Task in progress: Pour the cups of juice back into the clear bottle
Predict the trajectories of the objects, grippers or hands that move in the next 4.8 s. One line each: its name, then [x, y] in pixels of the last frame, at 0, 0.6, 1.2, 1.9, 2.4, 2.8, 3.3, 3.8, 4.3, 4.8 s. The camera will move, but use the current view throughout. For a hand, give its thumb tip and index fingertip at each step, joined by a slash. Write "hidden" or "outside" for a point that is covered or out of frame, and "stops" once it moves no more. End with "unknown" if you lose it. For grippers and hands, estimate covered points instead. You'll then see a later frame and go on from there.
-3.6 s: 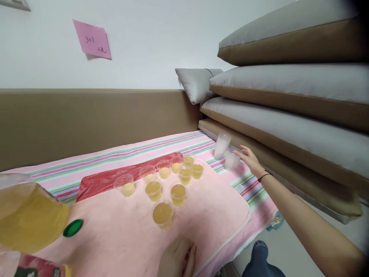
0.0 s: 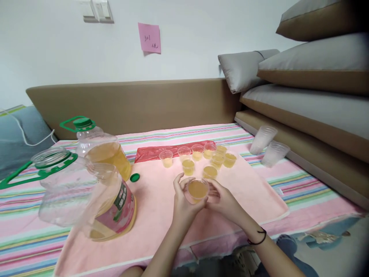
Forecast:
clear plastic cup: [197, 191] [197, 201] [143, 174] [93, 156] [92, 157] [91, 157] [89, 155] [91, 151] [89, 148] [83, 148]
left hand: [205, 197]/[184, 175] [191, 218]/[167, 185] [113, 242]/[56, 269] [56, 234]/[54, 213] [58, 234]/[57, 215] [62, 233]/[59, 215] [64, 232]/[62, 215] [60, 234]/[62, 216] [60, 234]/[63, 216] [63, 234]/[62, 217]
right hand: [201, 202]/[200, 181] [184, 216]/[186, 190] [116, 189]/[127, 154] [56, 173]/[74, 143] [61, 174]/[70, 146] [56, 175]/[69, 145] [57, 176]/[65, 146] [61, 174]/[68, 144] [58, 174]/[67, 142] [49, 177]/[63, 145]

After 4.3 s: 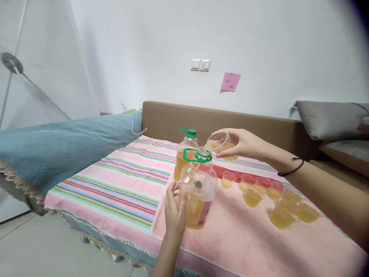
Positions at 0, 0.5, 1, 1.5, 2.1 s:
clear plastic cup: [223, 145] [223, 144] [222, 142] [220, 140] [211, 137]
right hand: [215, 154]/[211, 138] [216, 155]/[211, 139] [215, 154]/[209, 138] [212, 154]/[207, 138] [211, 148]/[200, 138]

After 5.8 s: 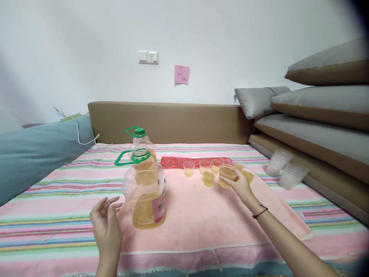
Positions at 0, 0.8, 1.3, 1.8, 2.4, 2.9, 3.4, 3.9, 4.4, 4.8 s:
clear plastic cup: [227, 176] [157, 152] [153, 154] [153, 153] [155, 151] [155, 149] [153, 147] stops
left hand: [112, 203]/[107, 199] [127, 212]/[123, 200] [126, 212]/[124, 200] [129, 213]/[125, 200] stops
right hand: [219, 176]/[224, 168] [149, 155]/[154, 140] [145, 158]/[148, 142] [146, 158]/[148, 144] [147, 157]/[150, 143] [148, 157]/[149, 141] [148, 157]/[146, 142] stops

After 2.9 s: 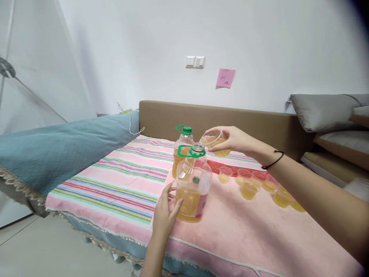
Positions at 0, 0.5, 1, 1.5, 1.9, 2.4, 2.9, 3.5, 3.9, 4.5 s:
clear plastic cup: [217, 143] [217, 140] [216, 139] [216, 138] [216, 138] [215, 137] [214, 136] [212, 135] [208, 134] [199, 137]
right hand: [208, 150]/[205, 136] [208, 149]/[203, 136] [208, 149]/[203, 135] [208, 149]/[202, 136] [208, 149]/[202, 135] [209, 149]/[202, 135] [209, 148]/[201, 135] [210, 148]/[201, 137] [205, 146]/[202, 138] [200, 135]/[188, 135]

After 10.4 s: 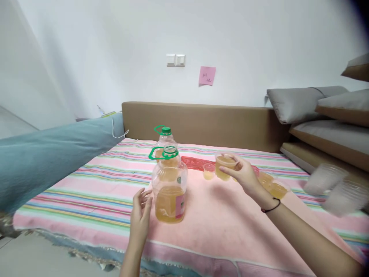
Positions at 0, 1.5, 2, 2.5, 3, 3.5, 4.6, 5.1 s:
clear plastic cup: [225, 167] [188, 149] [189, 148] [189, 147] [188, 146] [189, 144] [188, 140] [187, 137]
left hand: [149, 197]/[145, 189] [164, 206]/[157, 192] stops
right hand: [218, 166]/[220, 155] [176, 153]/[176, 142] stops

